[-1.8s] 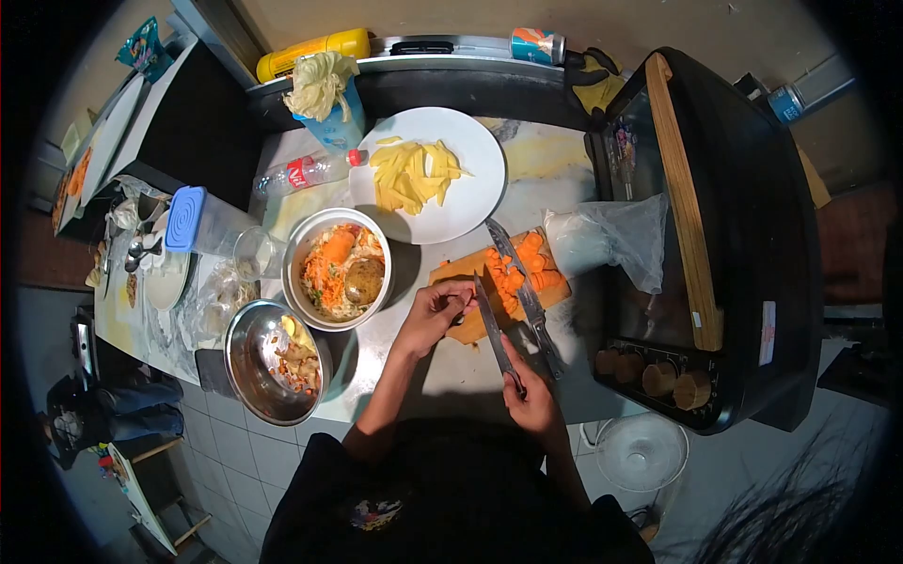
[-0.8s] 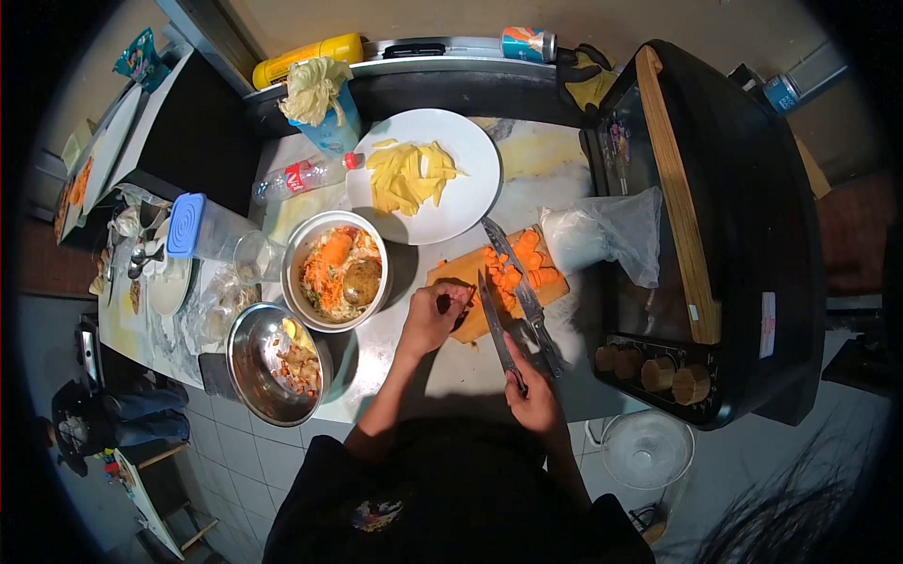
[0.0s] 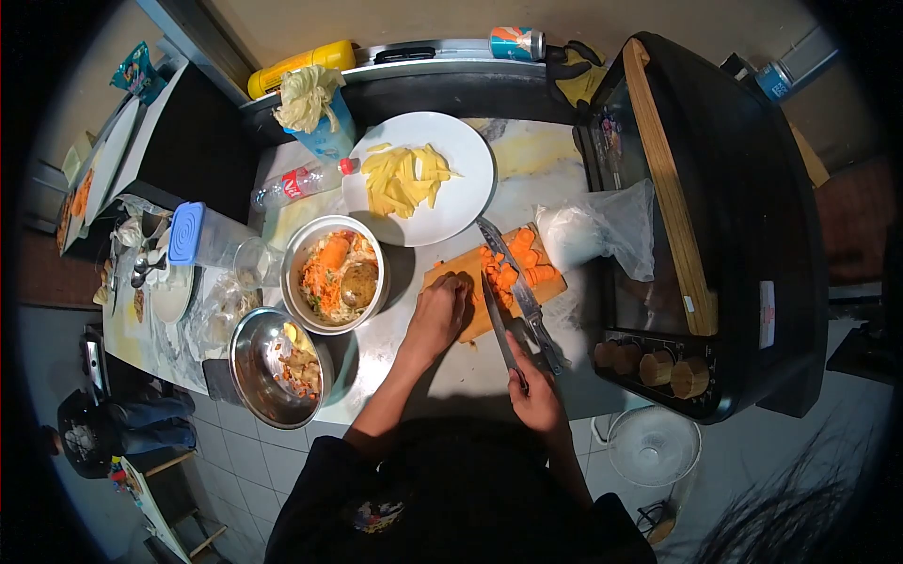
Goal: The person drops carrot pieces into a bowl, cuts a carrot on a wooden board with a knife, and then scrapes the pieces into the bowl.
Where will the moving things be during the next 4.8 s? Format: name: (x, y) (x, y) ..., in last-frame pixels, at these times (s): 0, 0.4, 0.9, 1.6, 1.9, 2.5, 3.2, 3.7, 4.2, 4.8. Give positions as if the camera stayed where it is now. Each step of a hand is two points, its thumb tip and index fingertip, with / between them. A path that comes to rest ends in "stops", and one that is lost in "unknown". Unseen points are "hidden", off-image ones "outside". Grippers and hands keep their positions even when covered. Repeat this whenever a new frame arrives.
kitchen knife with pointed steel blade: (501, 334) (496, 336) (491, 335) (498, 331) (495, 336) (481, 338) (478, 328) (477, 321) stops
left hand: (462, 291)/(461, 288) (463, 291)/(463, 288) (465, 290)/(464, 284) (456, 290)/(458, 281) (451, 298)/(457, 284) (448, 292)/(452, 283) (438, 299)/(442, 290) (451, 300)/(452, 295) stops
right hand: (511, 375)/(511, 331) (509, 374)/(506, 333) (504, 375)/(501, 333) (509, 373)/(508, 329) (507, 377)/(505, 335) (493, 375)/(487, 332) (492, 374)/(484, 329) (491, 366)/(485, 322) stops

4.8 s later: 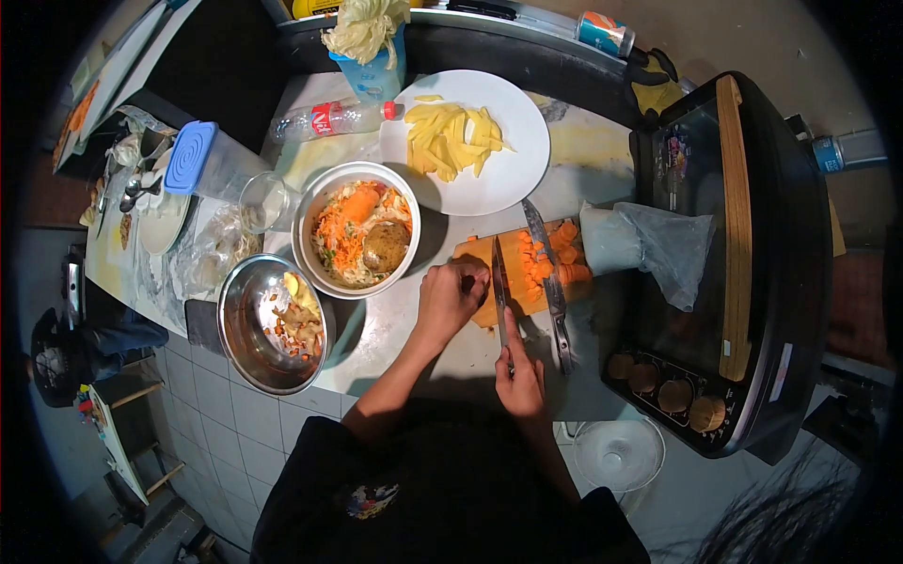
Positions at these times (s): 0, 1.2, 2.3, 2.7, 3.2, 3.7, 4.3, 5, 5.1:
kitchen knife with pointed steel blade: (502, 306) (499, 306) (528, 337) (525, 336) (522, 337) (535, 338) (539, 339) (531, 340) (529, 343)
left hand: (481, 281)/(483, 275) (480, 280)/(481, 273) (488, 276)/(492, 261) (492, 273)/(505, 255) (496, 283)/(518, 257) (502, 296)/(521, 270) (510, 291)/(514, 284) (494, 266)/(490, 260) (496, 268)/(492, 263)
right hand: (505, 357)/(514, 306) (498, 372)/(505, 312) (527, 383)/(535, 344) (525, 392)/(531, 354) (525, 391)/(534, 356) (532, 393)/(547, 357) (535, 386)/(553, 355) (532, 387)/(547, 355) (529, 389)/(546, 356)

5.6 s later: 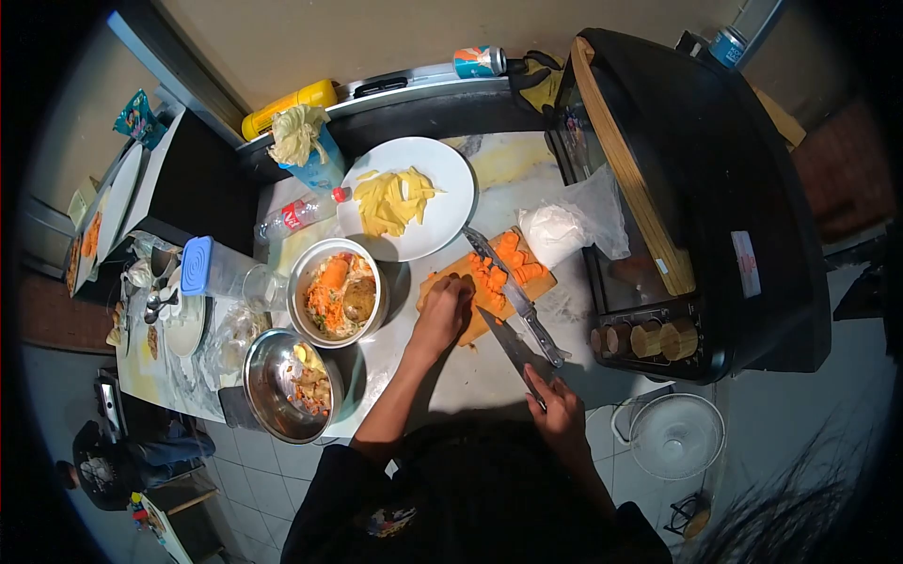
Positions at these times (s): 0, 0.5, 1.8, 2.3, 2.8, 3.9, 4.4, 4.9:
kitchen knife with pointed steel blade: (512, 355) (507, 351) (475, 333) (382, 321) (367, 342) (381, 332) (516, 304) (527, 316)
left hand: (464, 296)/(466, 290) (463, 302)/(468, 297) (377, 286)/(375, 281) (309, 309)/(307, 300) (294, 304)/(292, 286) (296, 289)/(301, 278) (403, 312)/(400, 294) (470, 310)/(463, 307)
right hand: (528, 395)/(529, 362) (522, 392)/(522, 357) (499, 375)/(492, 340) (398, 339)/(383, 315) (379, 348)/(368, 347) (417, 359)/(411, 345) (523, 337)/(516, 338) (534, 348)/(528, 352)

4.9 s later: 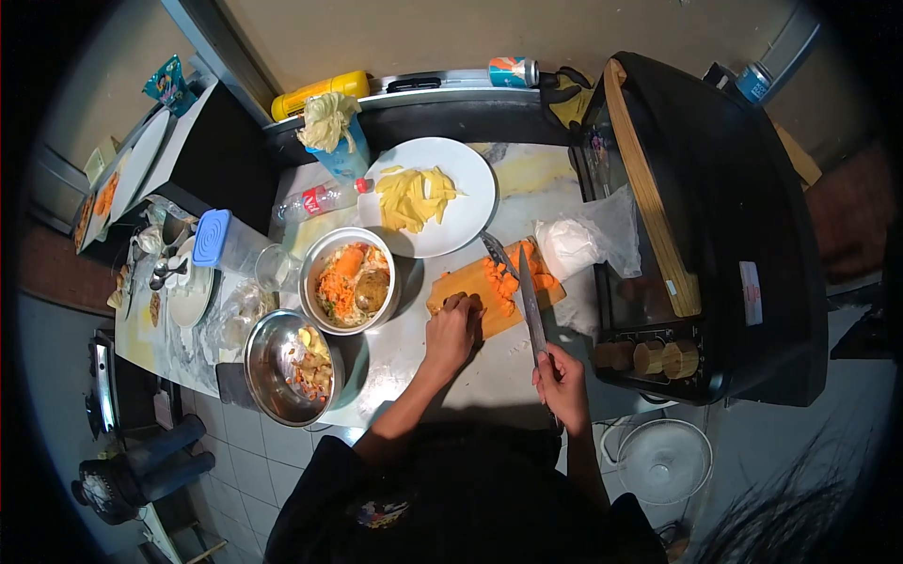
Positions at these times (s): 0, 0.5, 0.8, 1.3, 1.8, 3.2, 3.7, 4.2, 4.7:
kitchen knife with pointed steel blade: (535, 324) (521, 323) (533, 322) (526, 325) (525, 321) (488, 315) stops
left hand: (480, 313)/(473, 309) (312, 279)/(310, 272) (365, 286)/(363, 274) (449, 280)/(446, 272) (449, 276)/(445, 270) (465, 302)/(465, 292) (462, 309)/(468, 299) stops
right hand: (539, 356)/(532, 359) (527, 354)/(519, 356) (533, 358)/(526, 363) (528, 360)/(522, 359) (525, 359)/(523, 350) (502, 380)/(496, 326) (496, 373)/(493, 319) stops

